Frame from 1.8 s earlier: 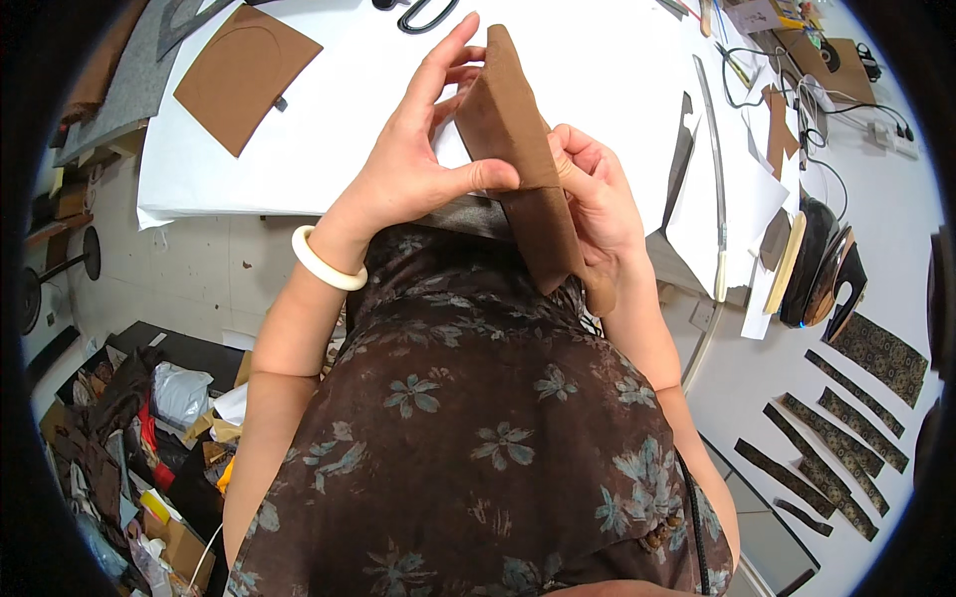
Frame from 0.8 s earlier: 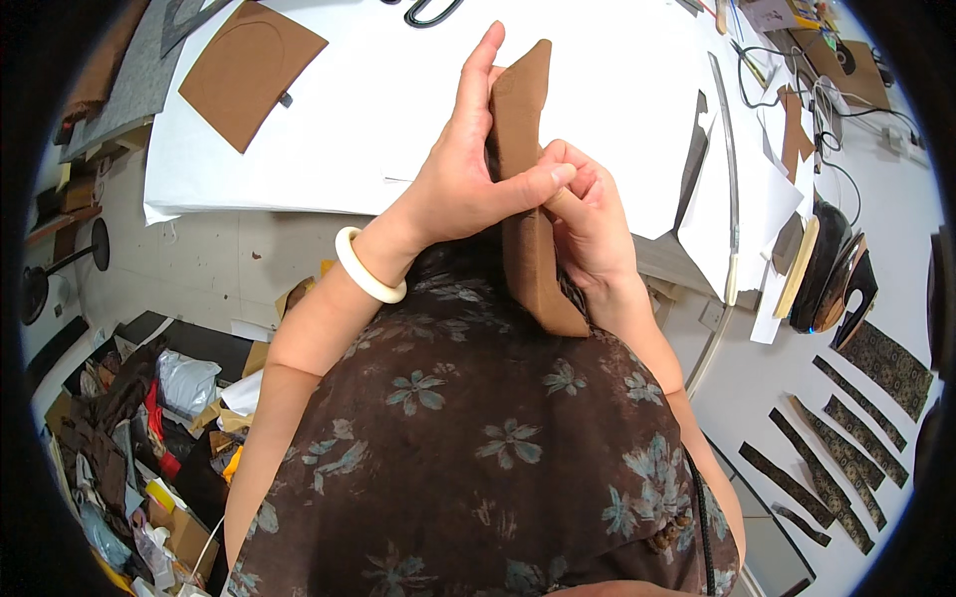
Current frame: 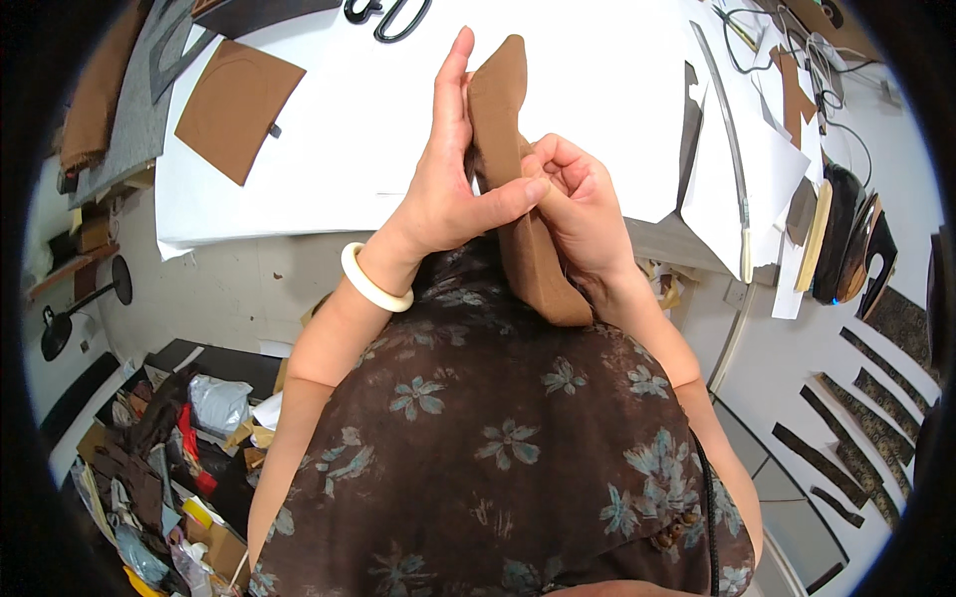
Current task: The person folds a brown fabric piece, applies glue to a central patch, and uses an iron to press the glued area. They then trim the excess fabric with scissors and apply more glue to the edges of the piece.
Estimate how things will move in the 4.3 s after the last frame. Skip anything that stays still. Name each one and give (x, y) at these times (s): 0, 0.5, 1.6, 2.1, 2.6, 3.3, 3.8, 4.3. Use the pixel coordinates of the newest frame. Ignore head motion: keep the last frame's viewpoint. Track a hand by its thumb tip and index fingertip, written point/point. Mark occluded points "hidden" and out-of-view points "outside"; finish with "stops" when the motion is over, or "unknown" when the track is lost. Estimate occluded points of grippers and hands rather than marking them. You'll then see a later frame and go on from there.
brown fabric piece with beige central patch: (512, 182) (512, 178) (501, 198) (507, 203) (513, 204) (512, 203) (504, 200) (514, 198)
left hand: (543, 191)/(463, 38) (540, 185)/(470, 40) (478, 66)/(511, 54) (484, 68)/(517, 62) (485, 65)/(519, 61) (498, 64)/(522, 64) stops
right hand: (521, 160)/(525, 172) (526, 138)/(512, 156) (518, 143)/(524, 167) (519, 137)/(503, 168) (516, 159)/(507, 181) (505, 178)/(513, 176) (510, 188)/(510, 174) (526, 145)/(508, 155)

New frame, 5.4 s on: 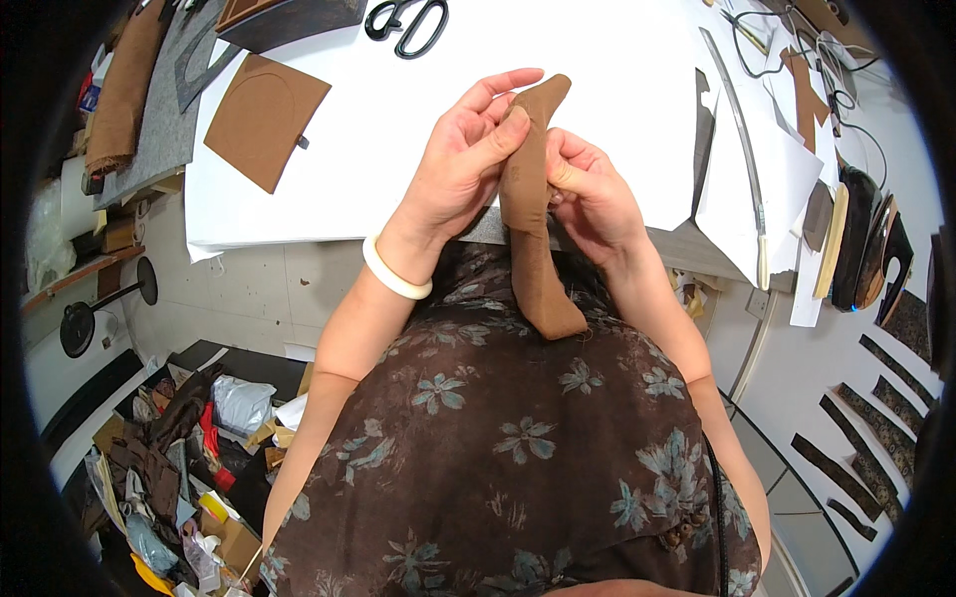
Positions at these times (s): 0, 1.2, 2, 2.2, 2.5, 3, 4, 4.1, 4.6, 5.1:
brown fabric piece with beige central patch: (526, 209) (530, 215) (535, 217) (535, 217) (537, 217) (535, 218) (540, 217) (542, 219) (495, 209) (540, 156)
left hand: (523, 114)/(537, 75) (508, 103)/(526, 69) (501, 92)/(536, 73) (501, 92)/(537, 73) (497, 93)/(538, 74) (508, 97)/(542, 76) (537, 106)/(551, 74) (537, 108)/(548, 75) (404, 94)/(476, 39) (481, 111)/(496, 96)
right hand: (553, 146)/(531, 159) (547, 123)/(531, 135) (550, 113)/(517, 118) (550, 113)/(519, 114) (547, 113)/(520, 113) (552, 113)/(526, 120) (559, 117)/(555, 119) (557, 127)/(558, 123) (568, 149)/(602, 115) (688, 129)/(678, 110)

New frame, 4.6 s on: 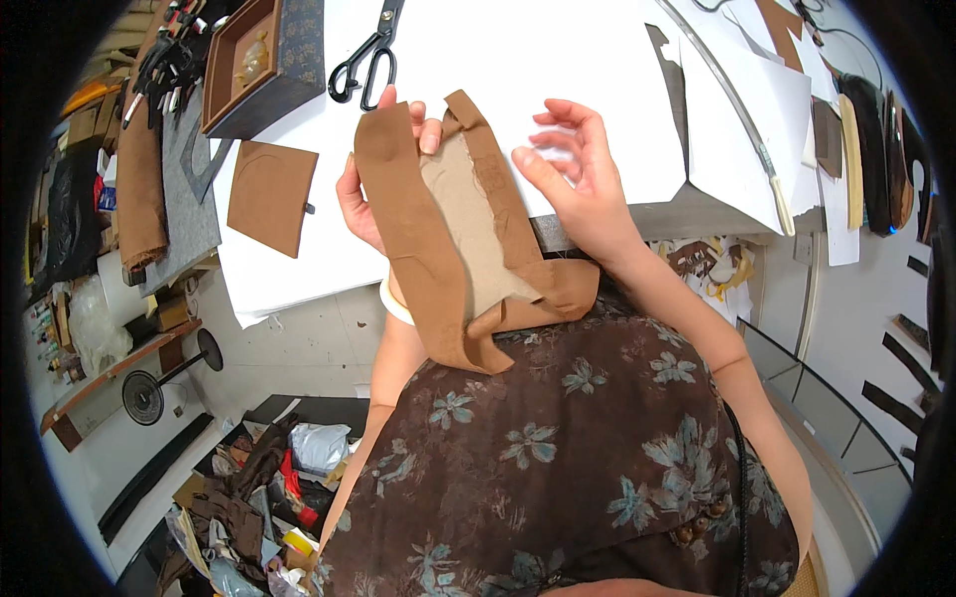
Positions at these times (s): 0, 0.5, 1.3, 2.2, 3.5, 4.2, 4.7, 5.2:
brown fabric piece with beige central patch: (463, 236) (503, 171) (440, 155) (459, 160) (499, 141) (483, 144) stops
left hand: (352, 162)/(395, 91) (432, 148)/(447, 127) (348, 156)/(349, 164) (405, 192)/(381, 141) (515, 205)/(510, 138) (521, 215)/(509, 100) (524, 180)/(503, 83) (514, 158)/(501, 83)
right hand: (509, 160)/(543, 111) (626, 94)/(616, 77) (462, 195)/(463, 172) (462, 214)/(451, 185) (823, 137)/(820, 127) (632, 135)/(636, 105) (528, 172)/(547, 139) (530, 162)/(553, 116)

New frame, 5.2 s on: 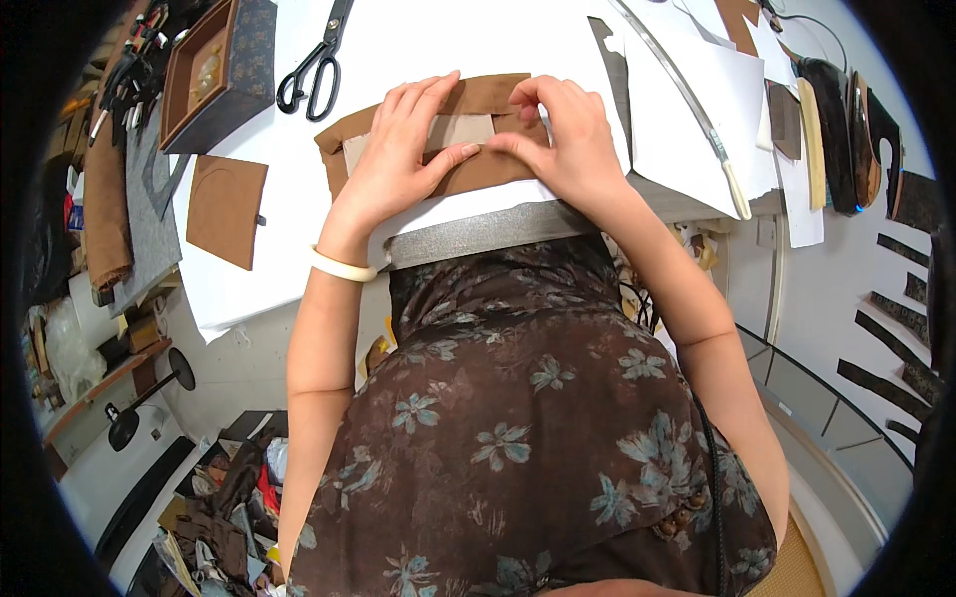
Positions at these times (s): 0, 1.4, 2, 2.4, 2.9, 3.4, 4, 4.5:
brown fabric piece with beige central patch: (439, 137) (424, 137) stops
left hand: (474, 151)/(461, 77) (426, 109)/(417, 93) (404, 102)/(417, 92) (422, 99)/(418, 91) (408, 101)/(405, 93) (415, 97)/(414, 89) stops
right hand: (490, 154)/(512, 108) outside unknown

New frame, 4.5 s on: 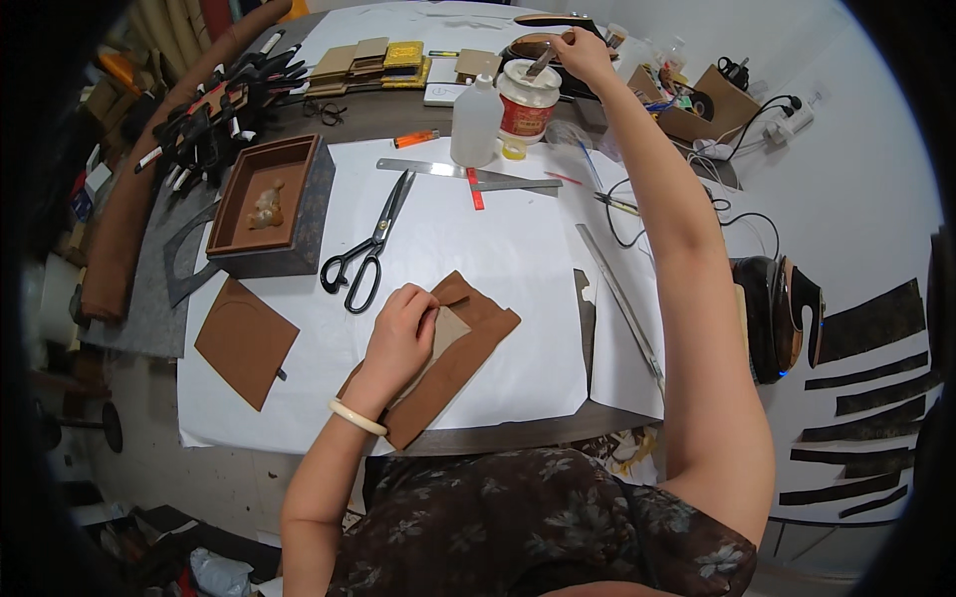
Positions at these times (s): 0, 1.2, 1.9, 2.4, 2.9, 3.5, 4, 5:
wooden-handled glue brush: (551, 54) (478, 286) (476, 302) (498, 302) (463, 341) (469, 356) (504, 309) (526, 297)
left hand: (434, 309)/(434, 306) (416, 301)/(414, 285) (417, 301)/(414, 286) (402, 293)/(400, 276) (399, 387)/(384, 361) (381, 409)/(364, 377) (413, 376)/(397, 352) (459, 355)/(417, 298)
right hand: (547, 34)/(562, 37) (483, 286)/(487, 279) (480, 301)/(490, 295) (504, 294)/(513, 293) (465, 346)/(478, 340) (480, 356)/(492, 349) (518, 308)/(526, 304) (544, 308)/(548, 303)

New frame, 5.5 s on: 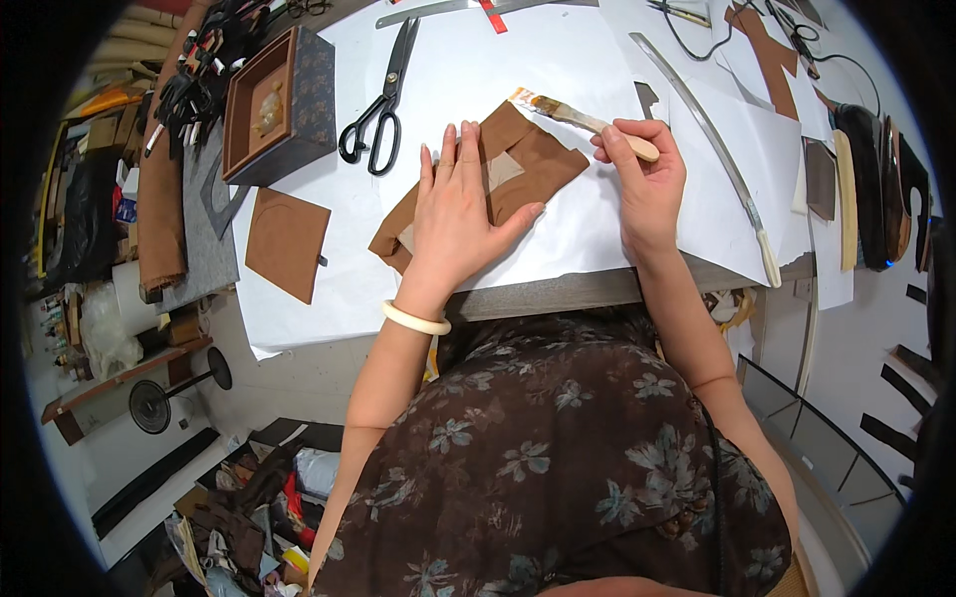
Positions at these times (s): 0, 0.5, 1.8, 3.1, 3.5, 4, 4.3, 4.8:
brown fabric piece with beige central patch: (478, 191) (476, 191) (464, 216) (469, 184) stops
wooden-handled glue brush: (584, 121) (593, 116) (604, 111) outside outside outside outside outside
left hand: (538, 207)/(472, 124) (523, 223)/(439, 132) (499, 240)/(479, 175) (489, 238)/(450, 178) stops
right hand: (609, 132)/(610, 126) (614, 128)/(617, 122) (633, 126)/(637, 119) outside outside unknown

